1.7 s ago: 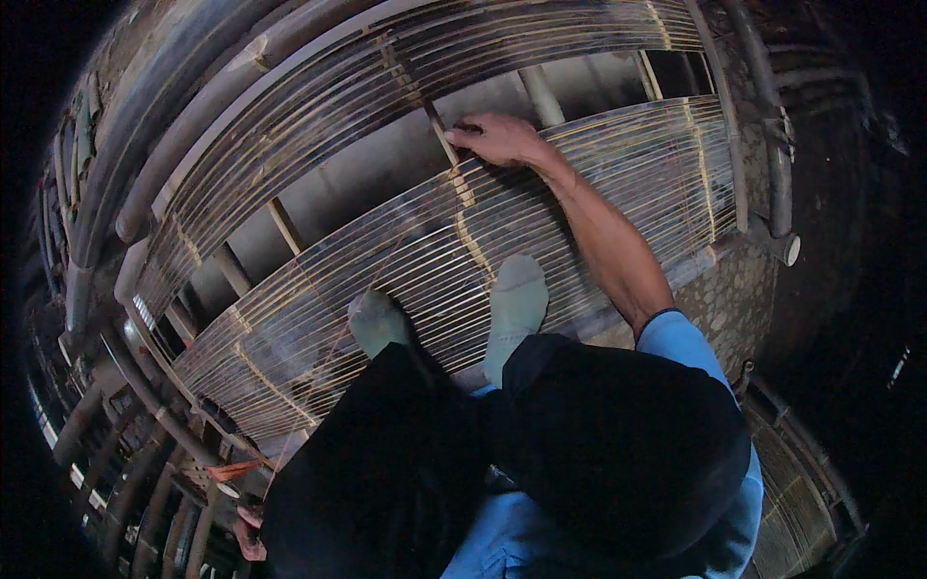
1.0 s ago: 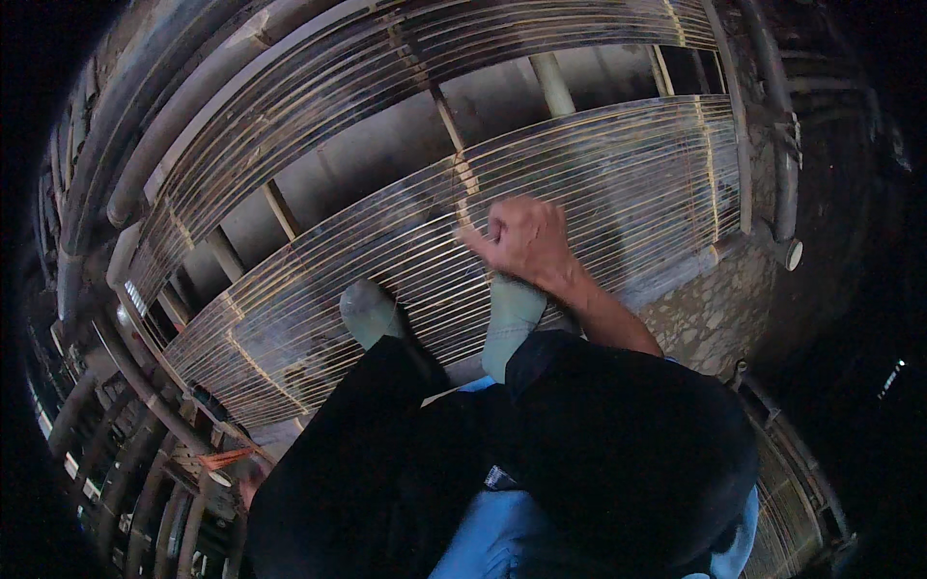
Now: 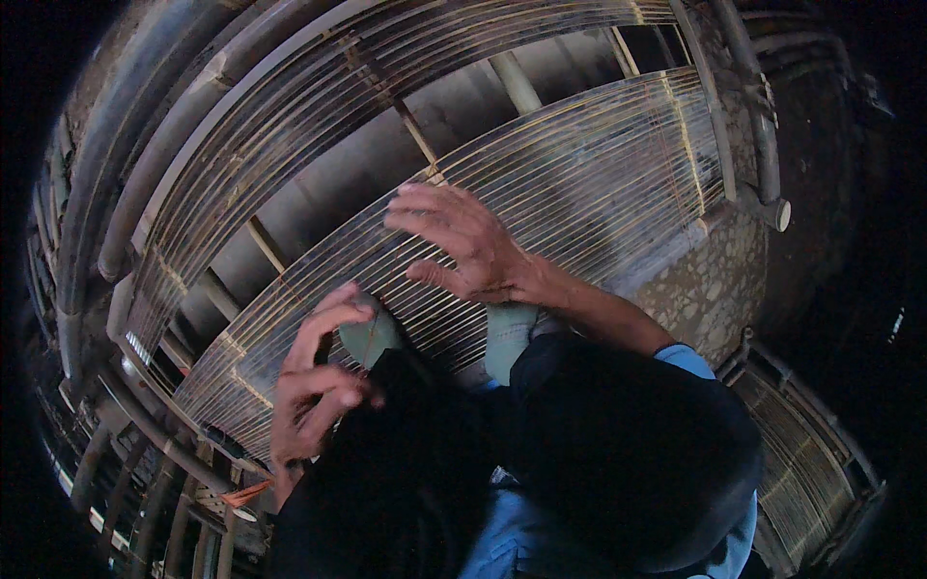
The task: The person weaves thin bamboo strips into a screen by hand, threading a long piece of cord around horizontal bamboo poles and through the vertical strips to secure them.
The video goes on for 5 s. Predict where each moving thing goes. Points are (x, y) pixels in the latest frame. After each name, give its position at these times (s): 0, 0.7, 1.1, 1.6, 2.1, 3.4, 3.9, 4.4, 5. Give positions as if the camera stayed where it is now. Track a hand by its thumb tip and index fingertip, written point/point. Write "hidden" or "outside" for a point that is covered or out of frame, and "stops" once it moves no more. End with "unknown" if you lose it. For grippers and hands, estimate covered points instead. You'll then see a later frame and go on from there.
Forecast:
thin orange cord: (671, 149) (671, 149) (671, 149) (660, 121) (658, 112) (622, 81) (678, 167) (647, 166) (639, 86)
left hand: (361, 369)/(371, 370) (285, 335)/(288, 344) (311, 170)/(313, 155) (526, 131)/(534, 123) (615, 168)/(607, 159) (588, 85)/(590, 86) (590, 69)/(583, 66) (589, 62)/(586, 72) (610, 77)/(589, 90)
right hand: (414, 266)/(416, 224) (451, 287)/(464, 269) (645, 117)/(659, 113) (636, 122)/(640, 125) (657, 135)/(655, 148) (634, 75)/(628, 69) (809, 344)/(808, 320) (725, 259)/(734, 252) (671, 72)/(651, 74)

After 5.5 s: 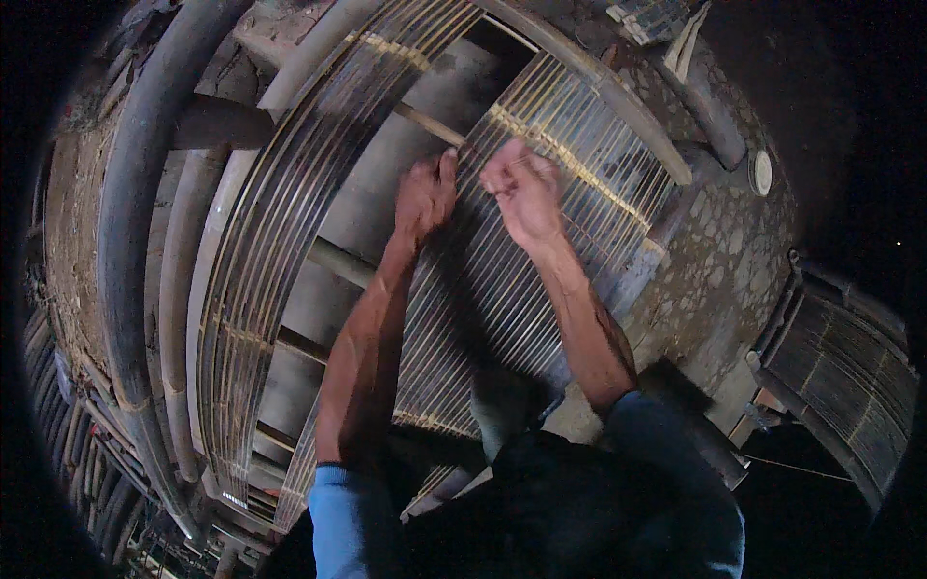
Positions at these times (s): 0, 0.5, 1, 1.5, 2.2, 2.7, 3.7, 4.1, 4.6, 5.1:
thin orange cord: (481, 159) (517, 162) hidden hidden (533, 195) (515, 178) (496, 159) (471, 149) (586, 173) (625, 178)
long thin bamboo strip: (277, 333) (298, 310) (290, 322) (308, 323) (330, 361) stops
left hand: (452, 157)/(448, 171) (339, 228)/(336, 204) (321, 282)/(291, 269) (322, 313)/(314, 306) (330, 375)/(315, 367) (410, 324)/(395, 292) (396, 189)/(389, 189) (443, 137)/(449, 139) (423, 150)/(429, 152) (420, 156)/(428, 150)
right hand: (513, 138)/(500, 168) (542, 162)/(530, 173) (397, 175)/(394, 145) (413, 167)/(416, 135) (514, 116)/(539, 87) (528, 195)/(538, 188) (485, 107)/(465, 99) (472, 125)/(466, 122) (767, 263)/(744, 261) (845, 398)/(842, 311)

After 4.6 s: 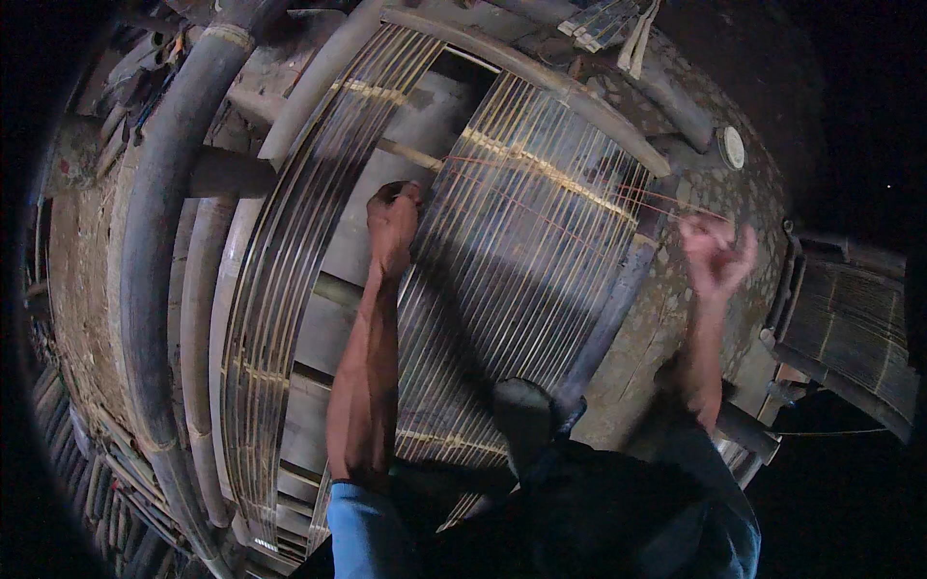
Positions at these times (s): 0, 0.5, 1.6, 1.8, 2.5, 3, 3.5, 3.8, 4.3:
thin orange cord: hidden hidden hidden hidden hidden hidden (390, 396) (399, 456) (387, 469)
thin orange cord: (565, 181) (602, 178) (451, 168) (450, 166) (532, 201) (537, 198) stops
left hand: (411, 184)/(417, 186) (410, 191)/(416, 185) (432, 180)/(438, 193) (433, 177)/(434, 194) (417, 237)/(405, 227) (227, 458)/(219, 447) (353, 485)/(346, 478) (360, 425)/(376, 424) (404, 517)/(400, 508)
right hand: (752, 228)/(729, 231) (857, 335)/(833, 252) (467, 141)/(461, 161) (487, 111)/(465, 134) (596, 194)/(602, 192) (376, 373)/(367, 360) (388, 405)/(393, 390) (412, 482)/(413, 471) (378, 432)/(377, 420)

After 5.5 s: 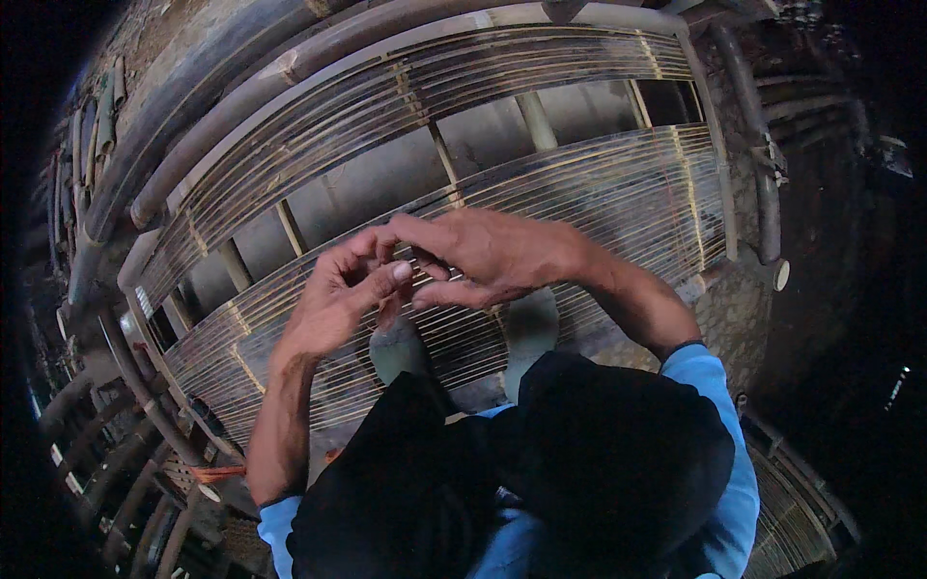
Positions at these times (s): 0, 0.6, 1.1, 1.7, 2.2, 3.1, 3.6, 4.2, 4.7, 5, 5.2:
thin orange cord: (407, 272) (404, 184) (442, 191) (475, 237) (390, 285) (409, 309) (400, 318) stops
thin orange cord: hidden hidden hidden hidden (310, 286) (310, 286) (310, 286) (310, 286) (308, 264) (317, 271) (244, 307)
left hand: (406, 269)/(416, 242) (268, 254)/(277, 267) (434, 173)/(432, 170) (499, 249)/(496, 234) (274, 346)/(312, 344) (386, 374)/(384, 404) (339, 410)/(359, 413) (298, 331)/(278, 324) (305, 283)/(299, 274) (303, 301)/(301, 299) (173, 368)/(189, 370)
right hand: (422, 299)/(393, 255) (527, 150)/(522, 141) (462, 174)/(464, 172) (867, 341)/(857, 349) (451, 151)/(458, 149) (436, 216)/(448, 204) (409, 257)/(418, 239) (328, 245)/(346, 241) (339, 237)/(353, 230) (343, 237)/(358, 231) (346, 231)/(357, 224)

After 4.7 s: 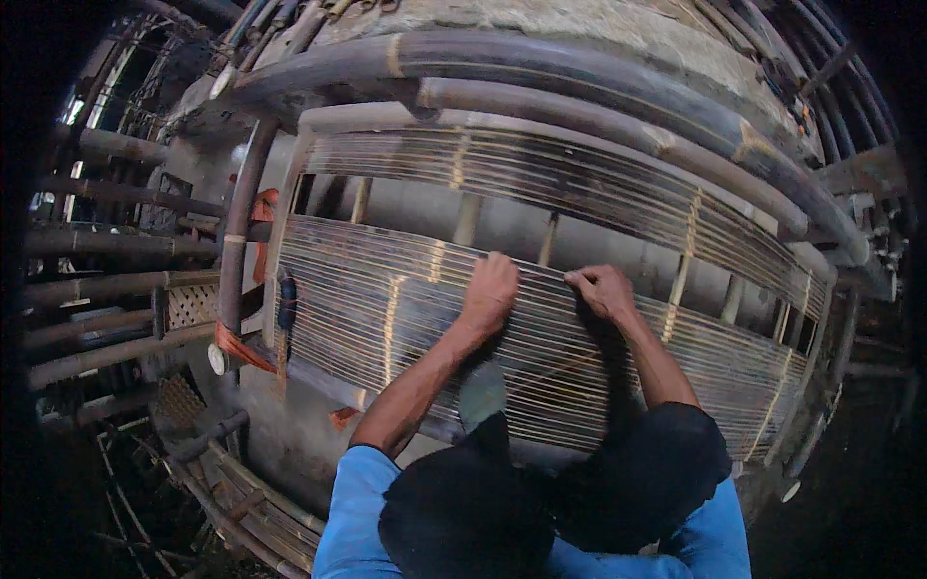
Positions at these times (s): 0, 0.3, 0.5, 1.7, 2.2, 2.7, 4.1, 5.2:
thin orange cord: (529, 275) (533, 287) (468, 264) (555, 265) (482, 295) (506, 301) (516, 284) (514, 290)
left hand: (509, 285)/(510, 275) (502, 299)/(497, 295) (364, 250)/(373, 266) (538, 258)/(544, 210) (403, 326)/(402, 333) (316, 408)/(307, 407) (492, 312)/(487, 307) (488, 319)/(484, 313)
right hand: (567, 276)/(572, 278) (569, 278)/(573, 280) (568, 274)/(571, 274) (569, 267)/(567, 270) (574, 260)/(579, 258) (552, 274)/(557, 277) stops

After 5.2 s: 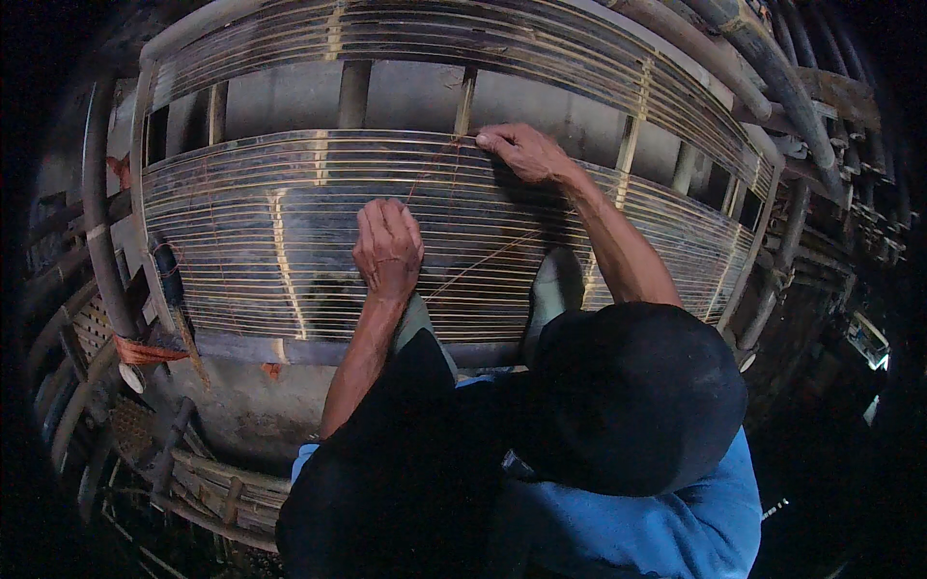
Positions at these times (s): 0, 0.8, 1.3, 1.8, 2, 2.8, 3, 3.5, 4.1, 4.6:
thin orange cord: (432, 166) (434, 163) (432, 160) (436, 234) (367, 242) (406, 157) (406, 157) hidden hidden hidden
thin orange cord: (211, 195) (211, 195) (211, 195) (211, 195) (211, 195) (211, 195) (211, 195) (202, 189) (183, 230) (215, 155)
left hand: (405, 209)/(400, 203) (398, 204)/(396, 203) (353, 207)/(358, 241) (450, 300)/(432, 318) (361, 290)/(365, 320) (203, 156)/(180, 151) (199, 144)/(187, 147) (205, 199)/(193, 195) (95, 369)/(102, 355) (198, 132)/(190, 122)
right hand: (481, 136)/(480, 138) (484, 134)/(477, 136) (484, 138)/(478, 139) (444, 235)/(473, 217) (396, 233)/(427, 221) unknown

